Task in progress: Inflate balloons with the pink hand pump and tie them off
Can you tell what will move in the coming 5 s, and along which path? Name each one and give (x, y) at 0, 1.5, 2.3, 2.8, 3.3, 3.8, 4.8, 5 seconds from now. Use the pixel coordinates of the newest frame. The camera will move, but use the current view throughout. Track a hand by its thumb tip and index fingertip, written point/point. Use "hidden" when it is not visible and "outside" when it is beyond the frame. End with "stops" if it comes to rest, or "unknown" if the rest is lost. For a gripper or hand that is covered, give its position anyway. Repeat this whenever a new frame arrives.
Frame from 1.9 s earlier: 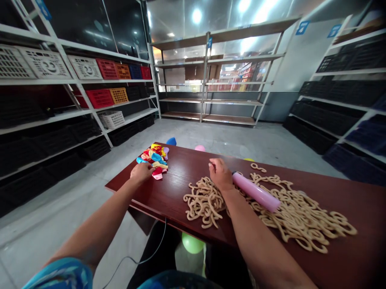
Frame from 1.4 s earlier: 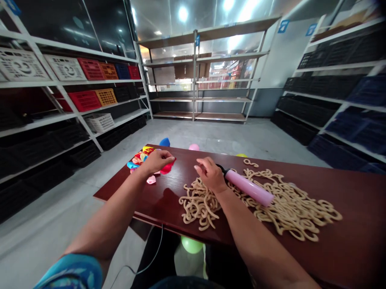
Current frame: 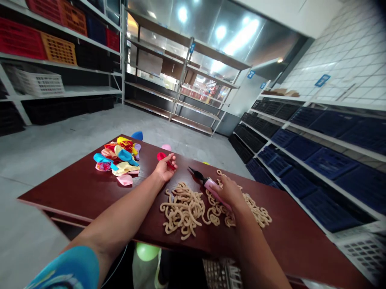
red balloon: (162, 157) (153, 162) (158, 135) (163, 112) (160, 99) (175, 111) (171, 98) (164, 70)
pink hand pump: (216, 191) (194, 182) (190, 178) (199, 171) (204, 174) (203, 170) (205, 169) (210, 170)
left hand: (172, 154)/(173, 154) (163, 149)/(165, 153) (159, 145)/(163, 157) (175, 115)/(176, 127) (175, 103)/(174, 116) (190, 117)/(187, 132) (186, 109)/(184, 122) (181, 89)/(182, 101)
right hand: (211, 184)/(216, 180) (197, 191)/(200, 177) (189, 187)/(195, 173) (189, 185)/(198, 176) (192, 184)/(199, 176) (194, 181)/(199, 174) (194, 178)/(198, 172) (198, 178)/(201, 173)

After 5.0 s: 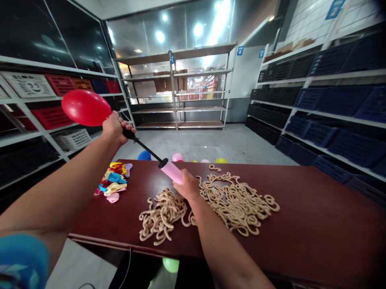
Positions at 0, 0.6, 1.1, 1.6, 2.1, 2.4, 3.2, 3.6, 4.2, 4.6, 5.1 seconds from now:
red balloon: (87, 108) (127, 134) (78, 113) (125, 132) (103, 119) (124, 127) (102, 141) (122, 139) (105, 136) (111, 133) (103, 130)
pink hand pump: (172, 171) (174, 172) (171, 173) (172, 171) (173, 170) (172, 171) (185, 170) stops
left hand: (118, 112)/(120, 122) (151, 135)/(151, 147) (111, 114)/(112, 126) (147, 135)/(148, 149) (127, 118)/(129, 131) (146, 133)/(148, 146) (131, 133)/(136, 143) (149, 139)/(153, 151) (139, 135)/(143, 147) (143, 137)/(148, 150) (138, 131)/(143, 146)
right hand: (178, 180)/(181, 174) (178, 181)/(182, 176) (178, 181)/(181, 174) (178, 181)/(183, 174) (181, 180)/(185, 173) (178, 181)/(183, 175) (192, 176)/(194, 169) (188, 177)/(190, 168) stops

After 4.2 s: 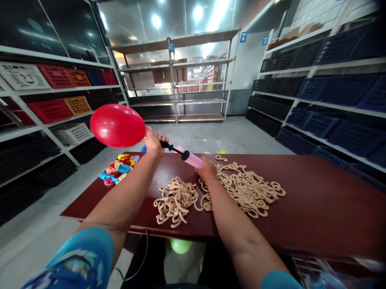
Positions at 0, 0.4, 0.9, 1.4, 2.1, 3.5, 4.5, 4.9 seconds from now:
red balloon: (118, 126) (124, 124) (116, 120) (106, 119) (134, 130) (73, 94) (73, 92) (132, 124)
left hand: (150, 126)/(155, 138) (154, 127)/(160, 141) (150, 121)/(155, 136) (146, 121)/(152, 135) (164, 132)/(167, 144) (132, 112)/(134, 124) (131, 110)/(133, 123) (162, 131)/(163, 141)

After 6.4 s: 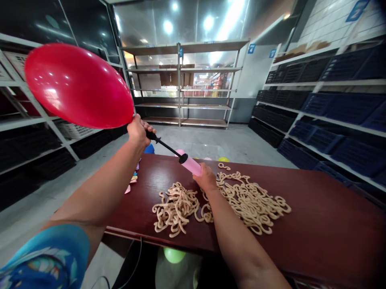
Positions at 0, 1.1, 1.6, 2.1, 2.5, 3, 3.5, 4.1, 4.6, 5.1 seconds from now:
red balloon: (80, 87) (108, 116) (126, 141) (138, 148) (157, 137) (191, 151) (207, 150) (174, 142) (188, 141) (188, 143)
pink hand pump: (191, 165) (191, 169) (191, 172) (191, 179) (210, 179) (189, 188) stops
beige curved balloon tie: hidden hidden hidden hidden hidden hidden hidden (180, 190) (187, 177) (190, 169)
left hand: (140, 113)/(140, 125) (151, 129)/(153, 139) (164, 144)/(164, 152) (167, 154)/(169, 160) (165, 163)/(163, 166) (185, 179)/(183, 176) (187, 175)/(185, 179) (173, 162)/(171, 164) (174, 162)/(174, 165) (178, 165)/(179, 169)
right hand: (196, 173)/(199, 167) (193, 176)/(197, 169) (186, 176)/(187, 159) (193, 185)/(183, 172) (210, 185)/(209, 174) (176, 179)/(178, 172) (188, 169)/(184, 171) (179, 191)/(184, 192) (189, 171)/(190, 172) (196, 167)/(197, 170)

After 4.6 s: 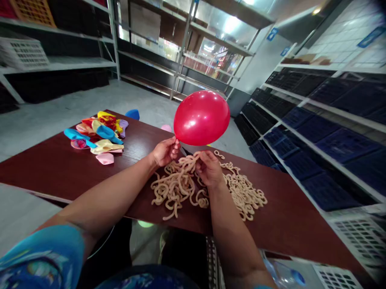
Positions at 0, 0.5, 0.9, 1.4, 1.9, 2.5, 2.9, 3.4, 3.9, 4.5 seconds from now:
red balloon: (202, 118) (200, 120) (198, 118) (208, 120) (206, 129) (197, 121) (204, 117) (191, 118) (210, 119) (191, 128)
beige curved balloon tie: (193, 161) (198, 152) (194, 155) (192, 156) (193, 143) (169, 142) (179, 147) (175, 143) stops
left hand: (177, 139)/(177, 143) (182, 143)/(181, 149) (183, 142)/(185, 148) (186, 145)/(188, 152) (183, 147)/(183, 150) (177, 142)/(172, 148) (182, 149)/(178, 149) (179, 144)/(175, 146) (180, 144)/(177, 146) (176, 141)/(175, 151)
right hand: (198, 154)/(196, 156) (208, 152)/(206, 155) (200, 153)/(200, 157) (197, 153)/(196, 155) (208, 142)/(209, 139) (172, 140)/(170, 143) (185, 148)/(182, 147) (183, 148)/(182, 146) unknown

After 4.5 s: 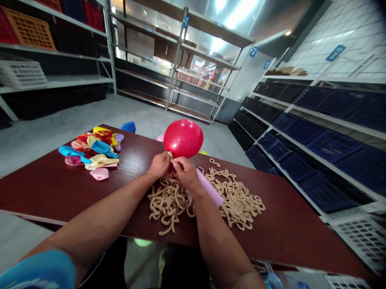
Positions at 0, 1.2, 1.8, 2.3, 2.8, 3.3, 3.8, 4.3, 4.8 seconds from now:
red balloon: (183, 140) (181, 133) (179, 133) (177, 132) (171, 141) (178, 132) (185, 123) (185, 123) hidden
beige curved balloon tie: (170, 156) (181, 160) (177, 161) (180, 164) (184, 164) (175, 150) hidden hidden hidden
lavender balloon: (119, 139) (119, 139) (119, 139) (119, 139) (119, 139) (119, 139) (119, 139) (120, 138) (143, 152)
left hand: (171, 153)/(170, 162) (181, 159)/(181, 166) (180, 158)/(180, 164) (182, 161)/(179, 167) (183, 170)/(178, 176) (174, 147)/(173, 153) (163, 147)/(160, 144) (121, 152)/(123, 153) unknown
right hand: (176, 164)/(172, 163) (183, 160)/(184, 161) (180, 160)/(180, 159) (186, 157)/(186, 159) (190, 156)/(189, 159) (182, 161)/(182, 155) (183, 161)/(182, 153) (182, 162)/(181, 154) (180, 162)/(179, 155)

